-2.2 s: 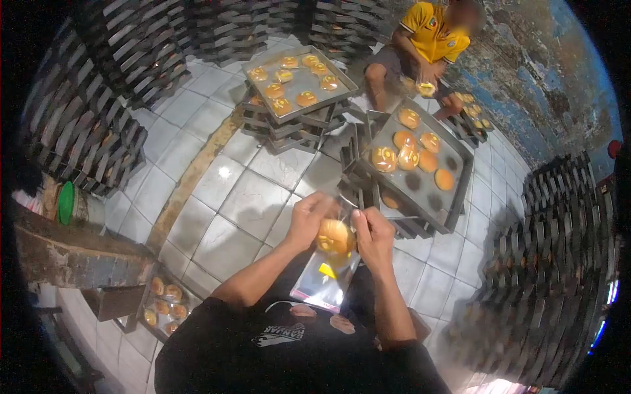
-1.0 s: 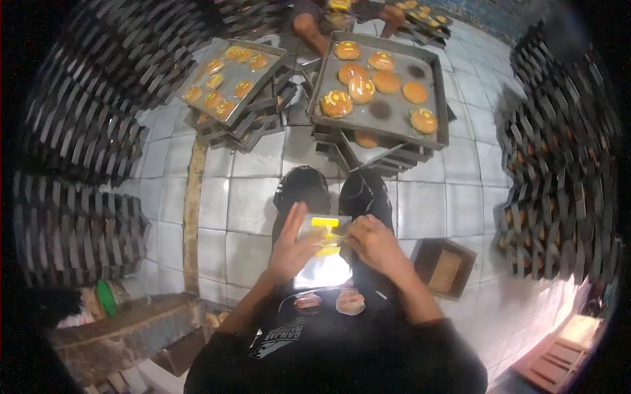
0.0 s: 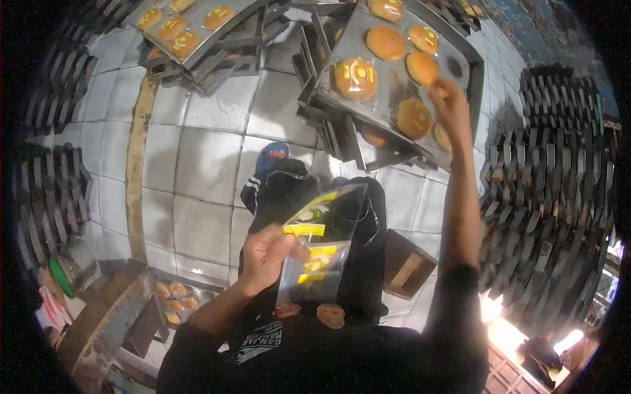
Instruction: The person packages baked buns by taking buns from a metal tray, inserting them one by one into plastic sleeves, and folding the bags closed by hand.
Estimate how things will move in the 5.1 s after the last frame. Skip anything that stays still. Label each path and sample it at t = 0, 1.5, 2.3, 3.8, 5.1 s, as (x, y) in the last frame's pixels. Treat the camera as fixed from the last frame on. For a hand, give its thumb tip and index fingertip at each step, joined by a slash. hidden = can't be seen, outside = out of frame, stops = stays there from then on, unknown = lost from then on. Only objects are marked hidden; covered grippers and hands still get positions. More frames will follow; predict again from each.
round golden bun: (422, 67) (280, 195) (225, 176) (295, 251) (467, 112)
clear sleeve with yellow print: (317, 214) (270, 235) (220, 207) (292, 261) (462, 102)
left hand: (287, 234)/(295, 238) (270, 266)/(273, 234) (177, 214)/(215, 189) (225, 256)/(244, 252) (310, 310)/(315, 301)
right hand: (424, 90)/(432, 85) (286, 281)/(270, 268) (289, 378)/(289, 374) (336, 252)/(332, 258) (403, 287)/(395, 279)

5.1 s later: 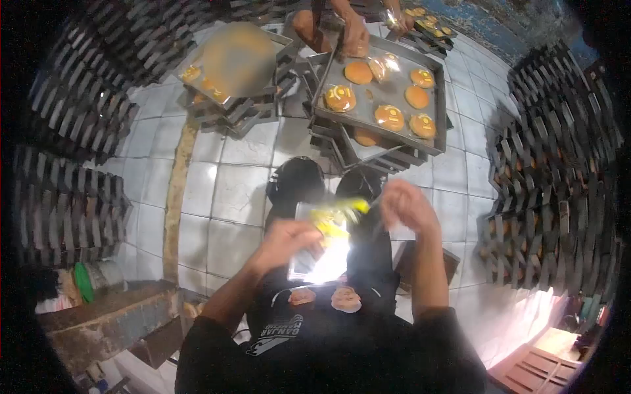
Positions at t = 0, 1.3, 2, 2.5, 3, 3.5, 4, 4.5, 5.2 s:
round golden bun: (417, 97) (312, 190) (273, 170) (271, 157) (264, 163) (269, 168) (278, 202) (287, 204) (390, 112)
clear sleeve with yellow print: (337, 217) (293, 148) (265, 164) (263, 163) (257, 170) (262, 174) (277, 203) (285, 196) (390, 112)
left hand: (314, 239)/(319, 236) (286, 145)/(293, 148) (263, 170)/(279, 156) (240, 157)/(273, 139) (233, 158)/(267, 142) (242, 162)/(274, 150) (264, 178)/(292, 173) (266, 163)/(275, 171) (296, 180)/(296, 162)
right hand: (387, 206)/(379, 202) (330, 194)/(331, 173) (293, 193)/(277, 167) (299, 211)/(297, 202) (284, 219)/(291, 216) (281, 219)/(284, 204) (300, 204)/(302, 185) (309, 162)/(316, 167) (398, 146)/(402, 142)

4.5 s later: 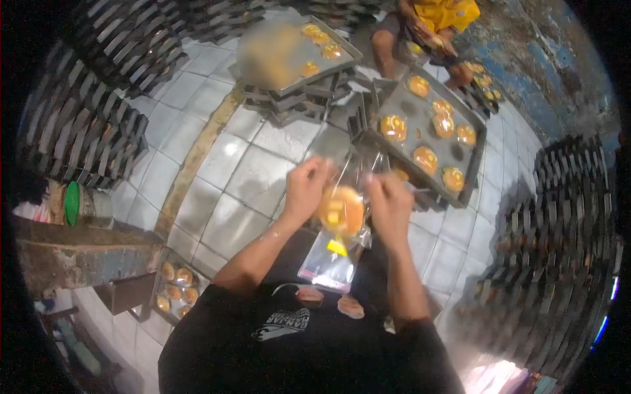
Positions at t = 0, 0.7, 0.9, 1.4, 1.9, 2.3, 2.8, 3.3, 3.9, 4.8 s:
round golden bun: (341, 210) (437, 161) (278, 55) stops
clear sleeve with yellow print: (343, 202) (437, 161) (278, 55) stops
round golden bun: (399, 174) (399, 174) (399, 174) (399, 174) (399, 174) (404, 165) (419, 166) (363, 209) (337, 174) (324, 170)
clear sleeve with yellow print: hidden hidden (344, 244) (370, 233) (354, 177) (357, 175) (346, 154) (362, 177) (337, 169) (324, 174)
left hand: (326, 164)/(329, 174) (346, 189)/(349, 173) (335, 231)/(345, 215) (350, 239)/(351, 239) (343, 194)/(344, 203) (346, 191)/(346, 199) (337, 167)/(344, 172) (354, 180)/(368, 186) (321, 161)/(340, 159) (296, 156)/(322, 152)
right hand: (371, 179)/(373, 185) (440, 191)/(443, 189) (415, 215)/(434, 196) (418, 235)/(417, 225) (400, 252)/(399, 245) (414, 161)/(416, 160) (413, 173)/(417, 165) (366, 225)/(370, 213) (344, 202)/(344, 188) (328, 222)/(339, 226)

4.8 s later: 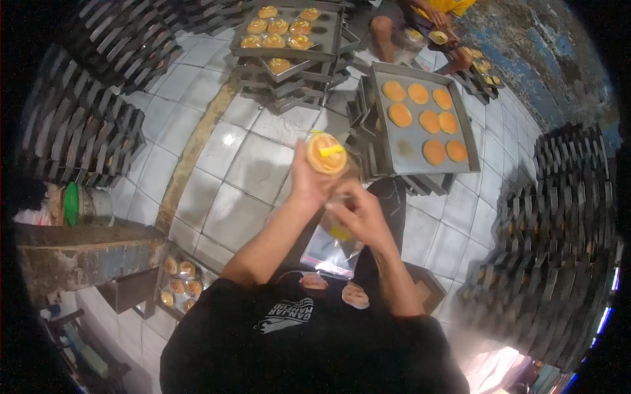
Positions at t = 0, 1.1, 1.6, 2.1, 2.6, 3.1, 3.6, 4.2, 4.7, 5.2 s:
round golden bun: (325, 153) (307, 146) (314, 147) (335, 183) (341, 184) (333, 181) (402, 151) stops
clear sleeve with yellow print: (326, 156) (307, 149) (315, 152) (335, 186) (343, 178) (333, 181) (402, 150) stops
round golden bun: (399, 114) (399, 114) (399, 114) (399, 114) (399, 114) (399, 114) (399, 114) (399, 114) (392, 110) (409, 146)
clear sleeve with yellow print: hidden hidden hidden hidden hidden hidden (344, 233) (355, 140) (359, 144) (338, 123)
left hand: (297, 138)/(323, 134) (286, 137)/(312, 130) (290, 136)/(320, 129) (310, 156)/(337, 155) (330, 148)/(339, 156) (311, 175)/(317, 180) (337, 216)/(346, 202) (345, 172)/(350, 179) (341, 160)/(350, 165) (331, 133)/(336, 135)
right hand: (332, 203)/(344, 207) (331, 232)/(336, 224) (332, 211)/(339, 200) (355, 205)/(366, 190) (370, 163)/(371, 168) (355, 197)/(352, 201) (385, 208)/(394, 188) (437, 170)/(432, 179) (398, 103)/(399, 109) (410, 151)/(408, 140)

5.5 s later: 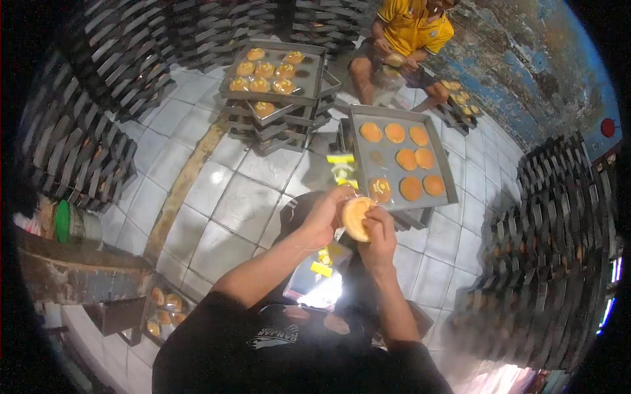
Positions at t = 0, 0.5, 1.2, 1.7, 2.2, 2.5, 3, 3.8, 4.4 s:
round golden bun: (358, 219) (319, 201) (298, 198) (315, 234) (316, 216) (382, 168) (375, 160) stops
clear sleeve with yellow print: (343, 175) (317, 191) (299, 201) (317, 228) (316, 216) (382, 168) (375, 159) stops
clear sleeve with yellow print: hidden hidden hidden hidden hidden hidden hidden (349, 186) (351, 170)
left hand: (345, 188)/(354, 192) (311, 199)/(323, 191) (272, 185)/(299, 183) (301, 195)/(309, 201) (291, 211)/(295, 217) (330, 189)/(328, 174) (381, 304)/(385, 289) (325, 215)/(329, 226) (326, 196)/(331, 198)
right hand: (361, 227)/(364, 220) (328, 226)/(325, 203) (317, 252)/(317, 236) (333, 208)/(338, 217) (336, 228)/(332, 237) (381, 195)/(384, 191) (331, 204)/(336, 195) (412, 223)/(415, 220) (400, 192)/(411, 186)

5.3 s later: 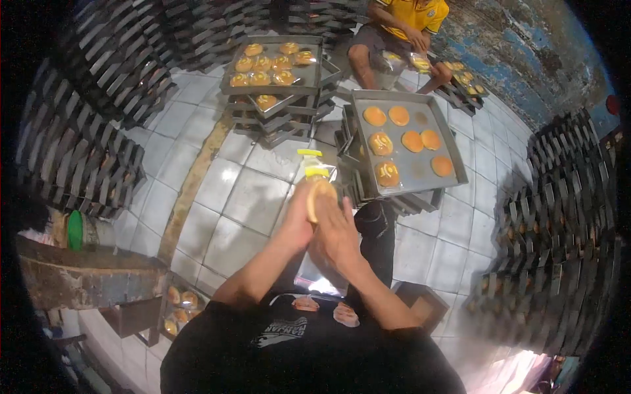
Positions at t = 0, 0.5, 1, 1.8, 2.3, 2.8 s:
round golden bun: (320, 200) (319, 172) (314, 204) (317, 209) (409, 159) (409, 159)
clear sleeve with yellow print: (315, 172) (318, 174) (315, 204) (316, 208) (409, 158) (409, 158)
clear sleeve with yellow print: hidden hidden hidden hidden (330, 252) (350, 219)
left hand: (316, 186)/(330, 185) (304, 166)/(326, 163) (301, 187)/(318, 186) (297, 211)/(300, 213) (322, 237)/(327, 222) (331, 228)/(334, 237)
right hand: (322, 226)/(322, 200) (326, 210)/(323, 198) (336, 210)/(336, 201) (340, 223)/(338, 231) (383, 223)/(395, 207) (407, 233)/(409, 230)

